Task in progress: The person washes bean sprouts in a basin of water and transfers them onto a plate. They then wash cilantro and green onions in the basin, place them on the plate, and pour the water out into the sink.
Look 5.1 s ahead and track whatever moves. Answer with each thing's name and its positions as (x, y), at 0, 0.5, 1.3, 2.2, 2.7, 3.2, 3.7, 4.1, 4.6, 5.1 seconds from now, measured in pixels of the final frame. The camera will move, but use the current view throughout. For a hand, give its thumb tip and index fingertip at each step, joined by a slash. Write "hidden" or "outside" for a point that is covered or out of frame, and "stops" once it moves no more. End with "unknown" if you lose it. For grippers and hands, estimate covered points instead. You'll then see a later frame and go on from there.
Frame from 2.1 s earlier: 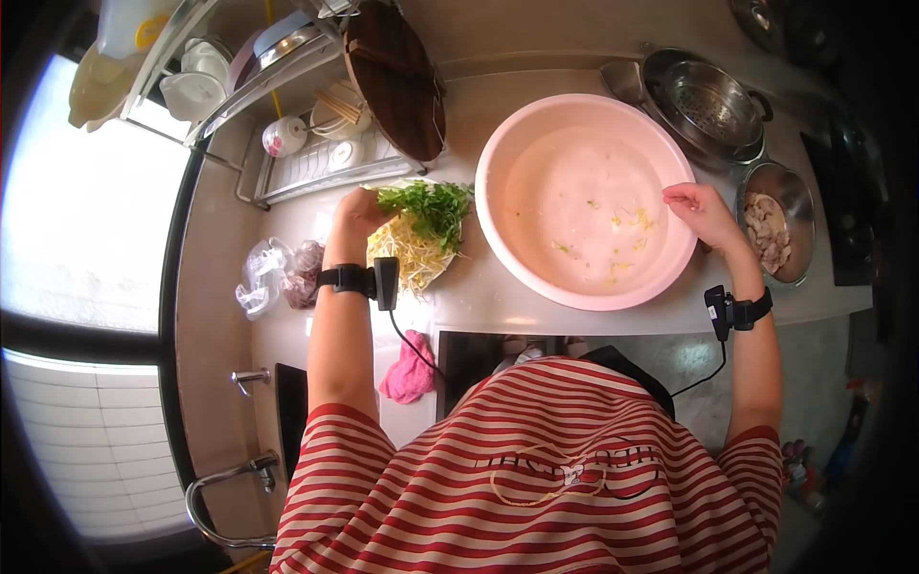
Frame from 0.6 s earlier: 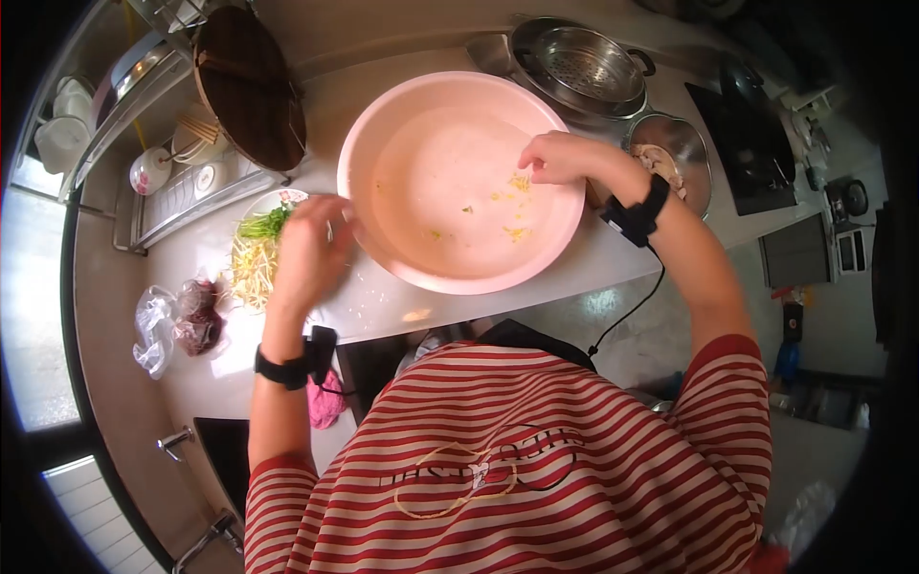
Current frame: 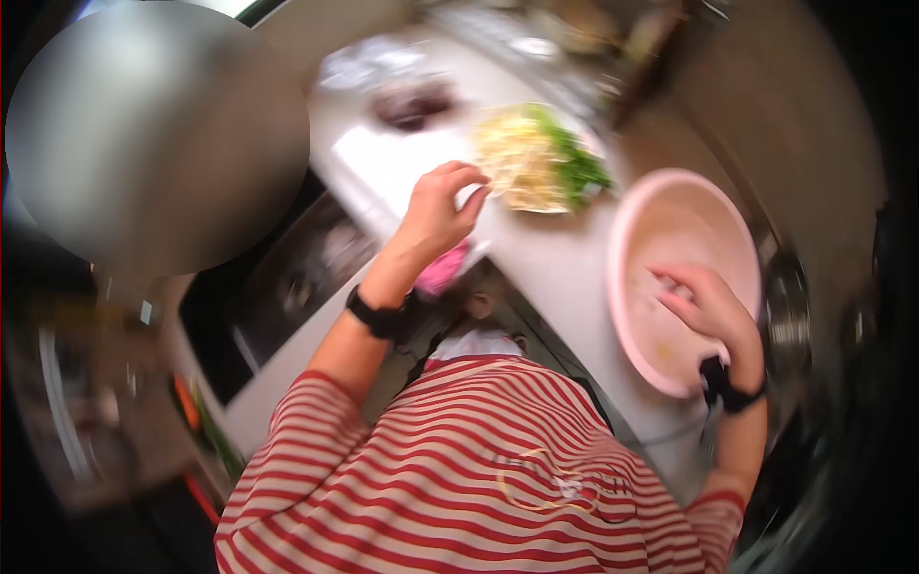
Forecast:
bunch of green onions: (218, 442) (218, 442) (204, 413) (179, 351) (190, 333) stops
left hand: (480, 190)/(482, 181) (226, 400)/(213, 399) (207, 407)/(202, 406) (195, 339)/(187, 335) (199, 327)/(192, 321) (197, 327)/(189, 323) (199, 322)/(192, 318) (202, 326)/(196, 320) (205, 327)/(199, 321) (199, 329)/(192, 325)
right hand: (666, 296)/(656, 270) (681, 295)/(667, 262) (427, 354)/(407, 308) (202, 282)/(212, 282) (213, 251)/(225, 261) (196, 282)/(205, 279) (219, 285)/(220, 284) (216, 292)/(222, 293) (219, 275)/(225, 282) (221, 296)/(219, 290)

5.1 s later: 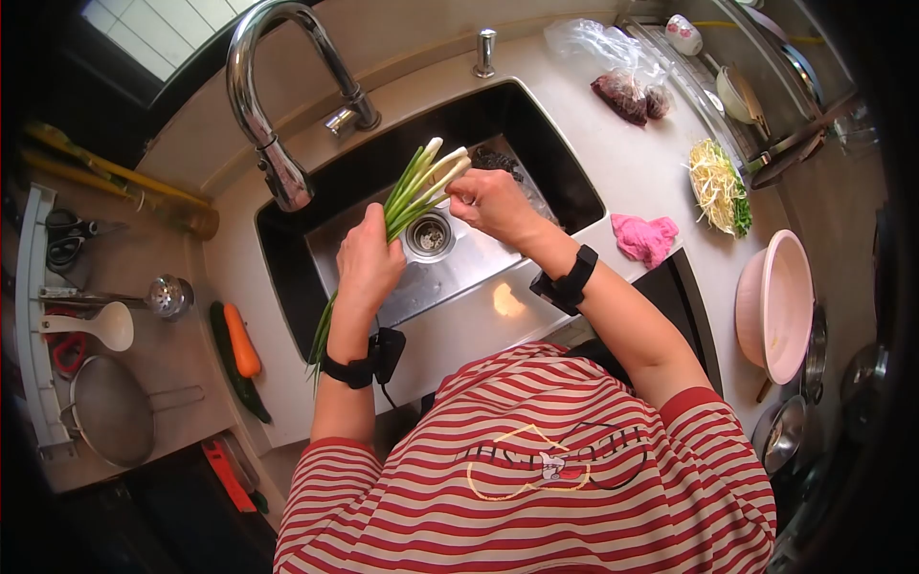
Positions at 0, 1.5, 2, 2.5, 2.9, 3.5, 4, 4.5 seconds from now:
bunch of green onions: (381, 235) (376, 245) (377, 246) (377, 252) (376, 245) (378, 246) (381, 253) (399, 263)
green onion peel scraps: hidden hidden hidden hidden (490, 200) (473, 217) (482, 210) hidden
left hand: (390, 231)/(378, 222) (385, 244)/(376, 234) (387, 243)/(377, 234) (384, 251)/(376, 241) (384, 248)/(375, 235) (384, 245)/(375, 235) (392, 251)/(386, 242) (406, 249)/(424, 248)
right hand: (456, 196)/(452, 187) (473, 169)/(467, 173) (447, 178)/(445, 188) (458, 186)/(448, 193) (474, 176)/(470, 179) (456, 186)/(457, 197) (466, 169)/(457, 175) (433, 180)/(429, 190)

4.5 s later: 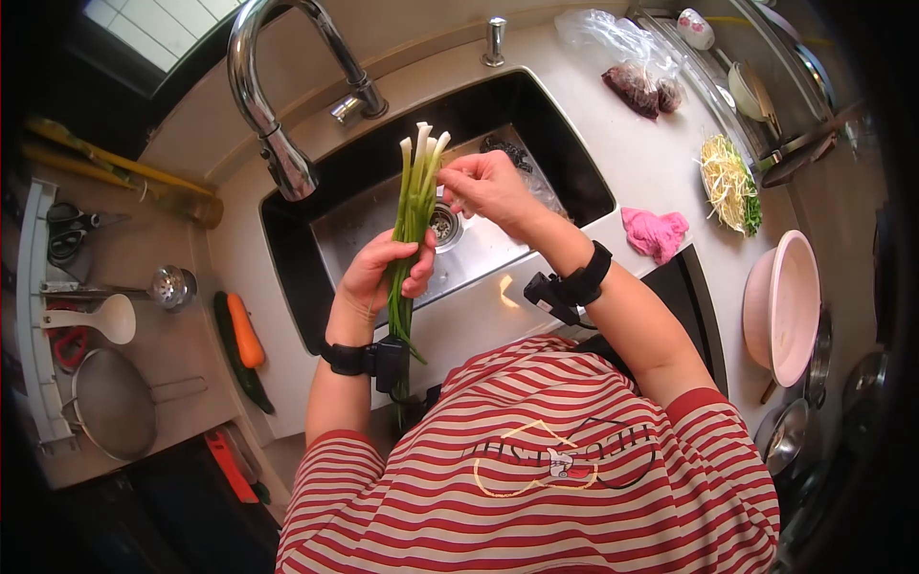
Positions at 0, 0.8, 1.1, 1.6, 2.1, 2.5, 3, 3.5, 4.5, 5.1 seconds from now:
bunch of green onions: (405, 254) (403, 260) (398, 259) (399, 260) (407, 260) (382, 256) (366, 247) (431, 261) outside outside
green onion peel scraps: hidden hidden (476, 193) (484, 192) (483, 184) (506, 177) (703, 212) (782, 272) hidden hidden
left hand: (412, 240)/(431, 239) (415, 238)/(436, 218) (414, 225)/(428, 226) (415, 226)/(427, 236) (425, 233)/(434, 244) (398, 227)/(407, 233) (394, 210)/(406, 214) (472, 233)/(482, 231) outside/(701, 567) (681, 570)/(679, 561)
right hand: (440, 169)/(437, 179) (442, 173)/(445, 179) (461, 163)/(457, 171) (463, 154)/(467, 165) (475, 145)/(476, 167) (503, 116)/(497, 149) (708, 181)/(703, 198) (800, 249)/(787, 263) (507, 565)/(506, 561) (498, 552)/(499, 552)

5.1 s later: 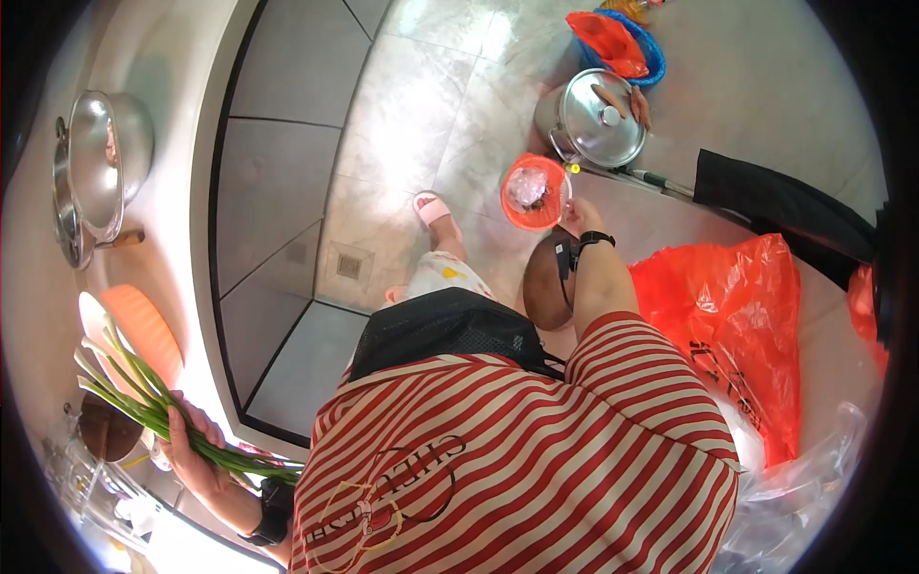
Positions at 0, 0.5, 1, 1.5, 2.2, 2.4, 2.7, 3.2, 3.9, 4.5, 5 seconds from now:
bunch of green onions: (179, 430) (194, 416) (176, 410) (169, 431) (149, 447) (141, 358) (152, 319) (152, 319) (125, 311) (126, 298) (136, 299)
left hand: (171, 403)/(178, 389) (185, 392)/(193, 374) (173, 383)/(181, 368) (160, 406)/(165, 394) (111, 460)/(113, 456) (106, 392)/(116, 378) (148, 375)/(147, 369) (163, 380)/(164, 370) (156, 391)/(160, 392) (153, 391)/(157, 393) unknown

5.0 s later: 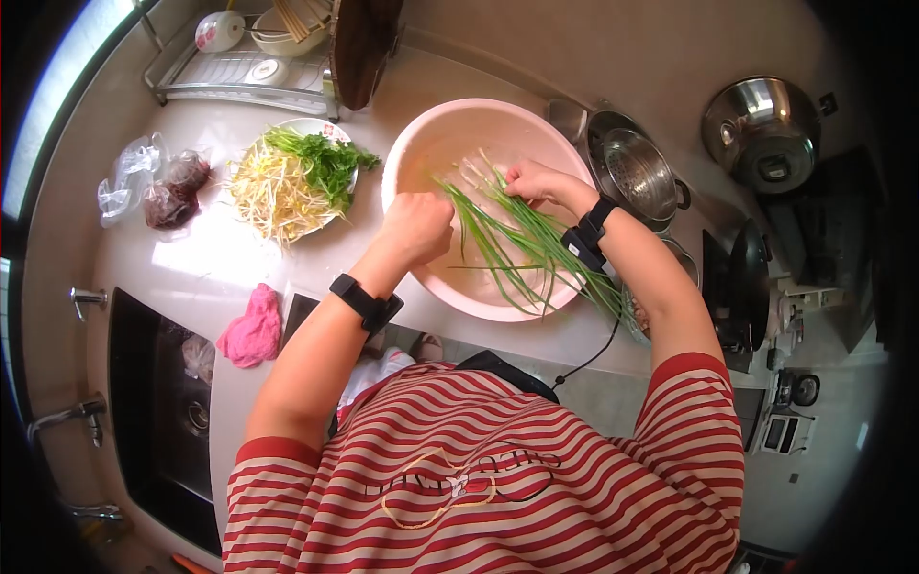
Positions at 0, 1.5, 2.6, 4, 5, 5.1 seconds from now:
bunch of green onions: (528, 230) (545, 115) (566, 193) (592, 108) (558, 123) (581, 121)
right hand: (500, 190)/(506, 191) (542, 72)/(538, 65) (562, 160)/(565, 157) (586, 97)/(582, 93) (553, 112)/(553, 106) (574, 112)/(571, 105)

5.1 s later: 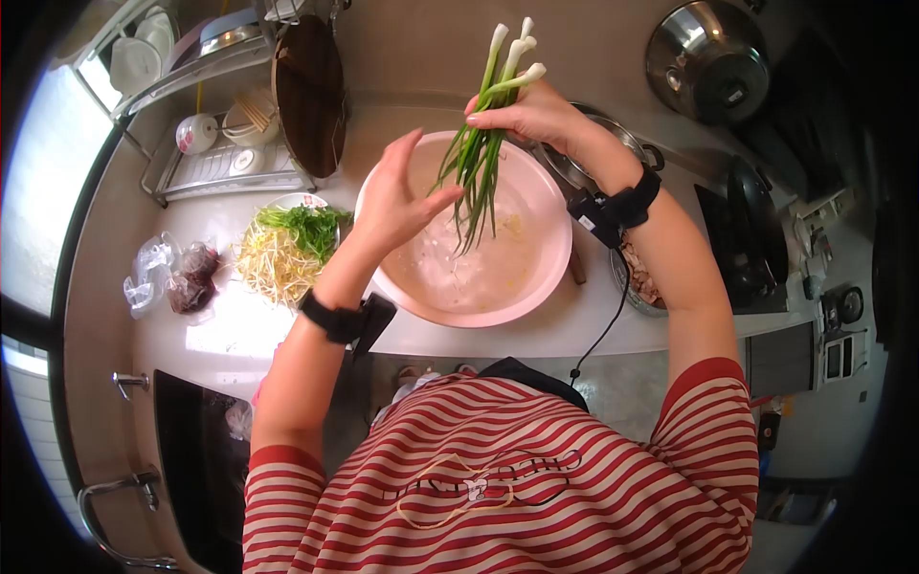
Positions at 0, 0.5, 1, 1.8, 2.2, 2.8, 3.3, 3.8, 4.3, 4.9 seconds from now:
bunch of green onions: (488, 125) (487, 144) (334, 112) (179, 205) (145, 236) (137, 246) (141, 245) (162, 237) (284, 235) (300, 253)
bunch of cilantro: (307, 228) (307, 228) (307, 228) (307, 228) (311, 232) (309, 230) (315, 228) (324, 221) stops
left hand: (454, 188)/(424, 133) (503, 144)/(505, 130) (329, 72)/(329, 74) (119, 217)/(124, 214) (97, 251)/(102, 246) (97, 250)/(99, 251) (103, 249)/(105, 249) (120, 236)/(124, 233) (251, 203)/(257, 206) (289, 227)/(263, 236)
right hand: (470, 120)/(471, 115) (528, 140)/(520, 132) (547, 207)/(542, 205) (419, 188)/(420, 195) (302, 226)/(293, 222) (298, 239)/(300, 239) (303, 231)/(304, 233) (321, 187)/(315, 186) (479, 200)/(460, 187) (503, 212)/(494, 204)

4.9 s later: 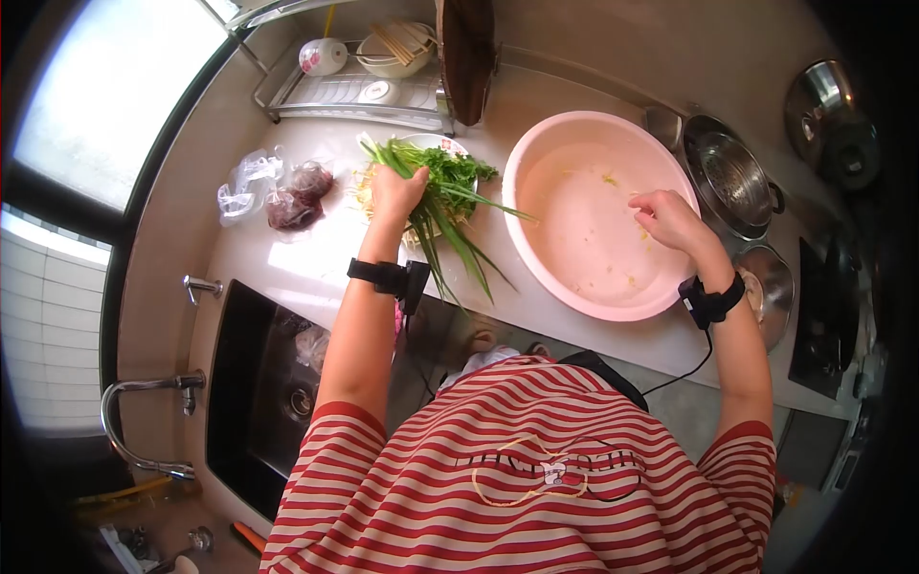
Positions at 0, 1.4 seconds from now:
bunch of green onions: (428, 198) (443, 185)
left hand: (421, 170)/(389, 172) (527, 226)/(510, 225)
right hand: (644, 214)/(636, 203) (679, 210)/(684, 205)

